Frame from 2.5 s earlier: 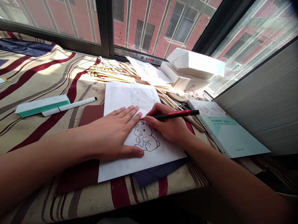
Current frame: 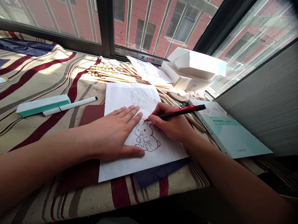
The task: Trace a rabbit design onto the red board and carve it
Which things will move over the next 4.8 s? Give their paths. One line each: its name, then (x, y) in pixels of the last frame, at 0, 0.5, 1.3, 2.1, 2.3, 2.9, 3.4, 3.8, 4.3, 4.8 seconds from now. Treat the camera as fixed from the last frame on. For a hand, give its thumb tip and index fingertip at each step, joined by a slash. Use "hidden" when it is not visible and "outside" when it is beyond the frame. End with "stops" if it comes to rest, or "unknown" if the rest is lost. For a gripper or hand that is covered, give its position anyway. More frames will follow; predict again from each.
right hand: (148, 117)/(155, 121) (146, 121)/(154, 123) (143, 123)/(150, 120) (145, 123)/(152, 122) (145, 124)/(152, 122) (145, 123)/(153, 122) (146, 120)/(153, 121) (147, 119)/(154, 119) (148, 116)/(155, 118) (150, 116)/(156, 118)

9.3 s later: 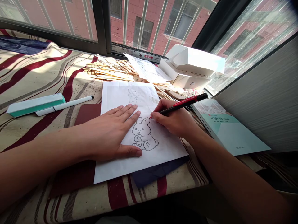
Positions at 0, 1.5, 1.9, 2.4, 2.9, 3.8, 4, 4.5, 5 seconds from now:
right hand: (152, 115)/(157, 116) (149, 121)/(156, 123) (149, 120)/(156, 122) (151, 118)/(157, 120) (151, 114)/(157, 116) (149, 116)/(155, 118) (148, 117)/(155, 118) (146, 119)/(154, 120) (146, 120)/(153, 121)

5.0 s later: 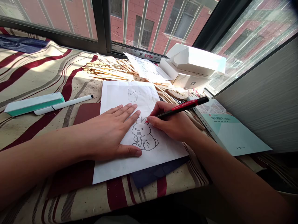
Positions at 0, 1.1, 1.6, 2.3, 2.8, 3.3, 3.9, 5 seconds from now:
right hand: (146, 120)/(153, 121) (146, 119)/(153, 121) (146, 119)/(154, 120) (146, 119)/(153, 120) (149, 115)/(155, 117) (150, 115)/(156, 117) (149, 120)/(156, 122) (140, 122)/(149, 121)

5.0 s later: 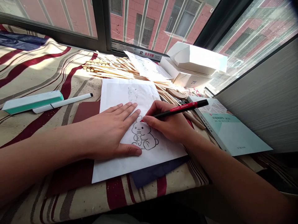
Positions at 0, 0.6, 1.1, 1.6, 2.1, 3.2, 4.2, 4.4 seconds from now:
red and black pen: (175, 111) (175, 110) (183, 106) (180, 107) (177, 108) (181, 110) (181, 114) (181, 114)
right hand: (140, 121)/(149, 120) (143, 121)/(151, 120) (142, 115)/(154, 114) (149, 118)/(159, 118) (146, 122)/(156, 119) (150, 125)/(159, 125) (148, 133)/(156, 129) (148, 132)/(156, 129)

